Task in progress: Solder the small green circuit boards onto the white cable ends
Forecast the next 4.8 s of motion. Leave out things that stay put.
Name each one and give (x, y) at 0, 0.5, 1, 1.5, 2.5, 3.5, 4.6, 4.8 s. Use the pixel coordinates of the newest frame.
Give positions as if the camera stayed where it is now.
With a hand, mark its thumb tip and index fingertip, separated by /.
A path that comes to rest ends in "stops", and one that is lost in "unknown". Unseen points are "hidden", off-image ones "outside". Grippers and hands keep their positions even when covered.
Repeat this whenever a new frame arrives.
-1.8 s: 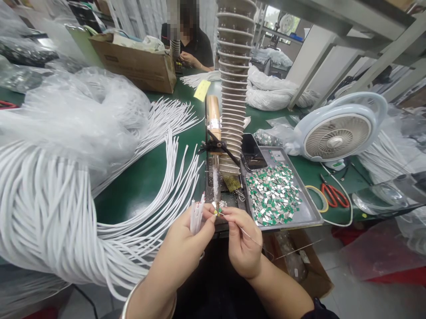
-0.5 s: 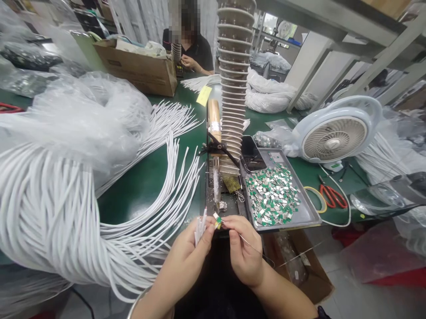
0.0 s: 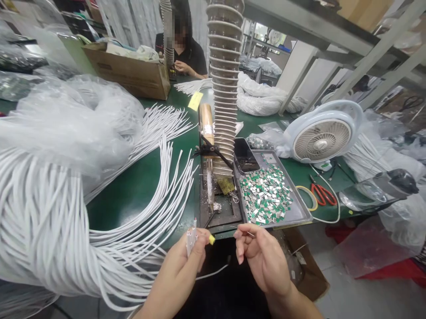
bunch of white cables: (192, 240) (192, 231) (190, 222) (187, 233) (197, 231) (195, 226) (196, 222) (196, 222)
solder wire: (252, 235) (271, 206) (269, 209) (252, 246) (244, 242) (240, 251) stops
yellow-tipped connector holder: (211, 239) (207, 234) (203, 224) (205, 226) (211, 225) (211, 218) stops
small green circuit board: hidden hidden (254, 191) (228, 227) (216, 226) (215, 218) (216, 214) (216, 214)
left hand: (206, 234)/(211, 242) (205, 230)/(207, 230) (198, 224)/(203, 224) (205, 224)/(205, 228) (212, 225)/(214, 226) (213, 221)/(211, 219) (213, 217)/(211, 215) (213, 217)/(211, 216)
right hand: (260, 230)/(241, 229) (253, 195)/(249, 196) (256, 194)/(250, 195) (237, 230)/(228, 231) (223, 226)/(216, 229) (230, 239)/(219, 231) (229, 233)/(217, 226) (229, 233)/(217, 225)

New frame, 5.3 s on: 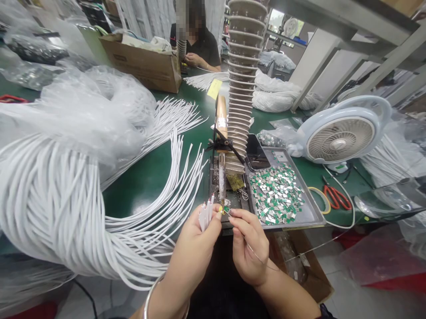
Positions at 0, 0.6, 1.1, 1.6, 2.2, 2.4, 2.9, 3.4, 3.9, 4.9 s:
bunch of white cables: (206, 215) (206, 218) (205, 226) (205, 226) (205, 219) (206, 218) (206, 217) (205, 217) (203, 221) (203, 217)
solder wire: (252, 248) (254, 248) (249, 240) (251, 239) (251, 240) (250, 240) (250, 240) (250, 241) (255, 238) (251, 239)
yellow-tipped connector holder: (221, 210) (221, 213) (222, 222) (223, 223) (221, 213) (221, 212) (221, 211) (220, 210) (219, 215) (222, 213)
small green circuit board: (226, 209) (226, 213) (227, 225) (225, 218) (223, 209) (224, 208) (224, 208) (224, 208) (223, 211) (226, 211)
left hand: (224, 212)/(222, 211) (221, 214)/(221, 215) (220, 223)/(223, 227) (221, 223)/(220, 232) (219, 215)/(220, 220) (219, 214)/(221, 217) (219, 215)/(221, 218) (217, 216)/(221, 218) (219, 216)/(220, 220) (220, 213)/(221, 218)

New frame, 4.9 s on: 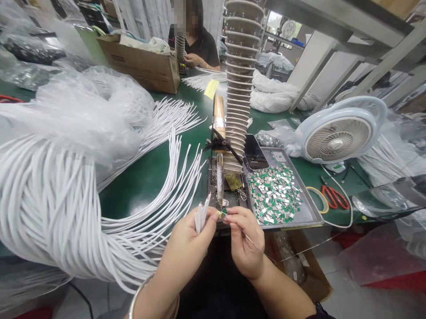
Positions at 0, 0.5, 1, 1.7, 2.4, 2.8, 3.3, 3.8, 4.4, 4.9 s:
bunch of white cables: (201, 217) (201, 217) (200, 217) (202, 220) (196, 231) (199, 226) (198, 228) (207, 232) (217, 238) (212, 232)
solder wire: (249, 239) (248, 239) (248, 238) (249, 241) (269, 249) (290, 225) (286, 227) (286, 222) (257, 255) (254, 251)
yellow-tipped connector holder: (220, 214) (220, 212) (219, 211) (219, 215) (212, 239) (211, 234) (211, 233) (220, 244) (228, 251) (224, 240)
small green circuit board: hidden hidden hidden hidden hidden hidden hidden (262, 204) (232, 231) (227, 235)
left hand: (219, 213)/(219, 219) (218, 213)/(220, 216) (218, 211)/(220, 216) (217, 217)/(219, 222) (212, 227)/(210, 243) (209, 235)/(210, 230) (213, 234)/(212, 232) (215, 236)/(220, 244) (223, 243)/(227, 251) (224, 234)/(225, 234)
right hand: (236, 222)/(225, 220) (235, 222)/(224, 220) (235, 221)/(223, 219) (237, 225)/(224, 222) (259, 230)/(248, 222) (266, 205)/(262, 206) (266, 206)/(261, 209) (266, 208)/(259, 208) (238, 232)/(227, 230) (234, 230)/(225, 232)

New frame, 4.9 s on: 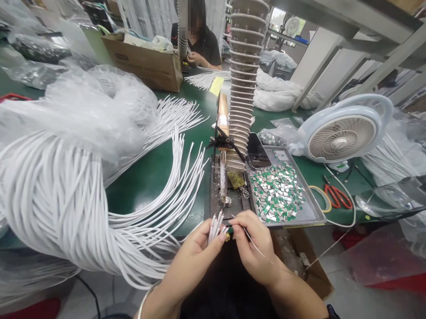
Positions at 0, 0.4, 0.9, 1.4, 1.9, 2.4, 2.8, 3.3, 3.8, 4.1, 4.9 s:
bunch of white cables: (215, 229) (210, 224) (208, 218) (206, 219) (207, 221) (203, 218) (205, 215) (205, 212) (207, 209) stops
solder wire: (256, 247) (258, 237) (250, 237) (249, 237) (248, 237) (247, 242) (250, 242) (246, 238) stops
yellow-tipped connector holder: (227, 237) (222, 224) (222, 220) (221, 216) (221, 216) (219, 215) (220, 213) (221, 209) stops
small green circuit board: (230, 231) (229, 223) (227, 218) (225, 217) (225, 217) (224, 215) (224, 212) (225, 208) (227, 207) stops
left hand: (227, 231)/(228, 231) (223, 223)/(224, 225) (220, 218)/(224, 223) (220, 215)/(224, 216) (221, 219)/(223, 215) (221, 215)/(221, 212) (222, 212)/(221, 211) (221, 211)/(221, 209) (224, 208)/(222, 210) (225, 208)/(222, 213) (225, 208)/(223, 209)
right hand: (237, 226)/(228, 228) (237, 223)/(231, 221) (232, 219)/(229, 218) (230, 218)/(227, 220) (230, 219)/(226, 222) (239, 223)/(231, 208) (245, 227)/(239, 219) (236, 221)/(226, 218) (236, 219)/(227, 215) stops

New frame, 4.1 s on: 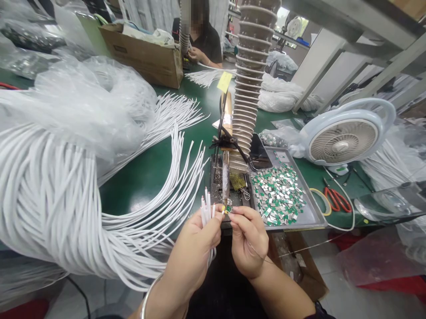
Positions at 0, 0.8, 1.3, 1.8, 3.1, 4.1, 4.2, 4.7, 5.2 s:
bunch of white cables: (207, 211) (207, 211) (208, 214) (209, 219) (207, 212) (207, 212) (206, 212) (205, 220) (204, 232)
solder wire: (250, 244) (250, 245) (249, 241) (246, 237) (253, 235) (253, 236) (253, 236) (254, 241) (262, 232)
yellow-tipped connector holder: (224, 209) (224, 210) (224, 214) (223, 221) (222, 209) (222, 210) (222, 209) (223, 217) (220, 224)
small green circuit board: (228, 208) (229, 209) (228, 213) (228, 223) (226, 206) (226, 207) (226, 207) (224, 213) (231, 228)
left hand: (227, 210)/(222, 215) (226, 211)/(224, 212) (224, 215)/(225, 216) (225, 219)/(224, 228) (221, 209)/(224, 209) (220, 210)/(223, 209) (220, 210)/(223, 210) (220, 216)/(222, 217) (218, 229)/(222, 230)
right hand: (237, 222)/(228, 218) (237, 221)/(227, 217) (241, 222)/(231, 216) (236, 221)/(227, 224) (240, 219)/(230, 218) (239, 219)/(229, 217) (239, 220)/(229, 218) (242, 226)/(232, 224) (270, 229)/(253, 223)

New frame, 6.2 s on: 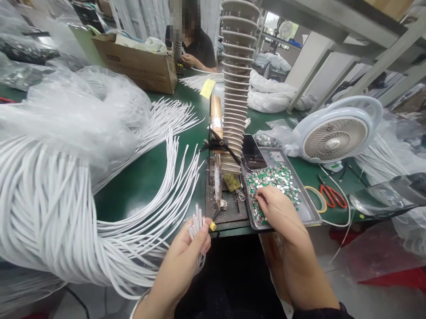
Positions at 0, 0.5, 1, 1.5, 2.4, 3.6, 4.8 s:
solder wire: (280, 213) (278, 211) (279, 209) (274, 206) (251, 236) (252, 245) (250, 249)
yellow-tipped connector holder: (212, 226) (211, 225) (212, 225) (212, 225) (217, 219) (216, 213) (218, 212)
small green circuit board: hidden hidden hidden (259, 188) (222, 221) (221, 214) (222, 213)
left hand: (209, 222)/(213, 225) (211, 222)/(211, 227) (212, 222)/(211, 226) (209, 221)/(211, 226) (215, 223)/(217, 217) (217, 217)/(217, 215) (219, 215)/(218, 213)
right hand: (260, 196)/(255, 198) (258, 194)/(254, 198) (258, 193)/(257, 196) (261, 192)/(257, 193) (228, 222)/(223, 226) (240, 230)/(230, 220) (237, 231)/(225, 223)

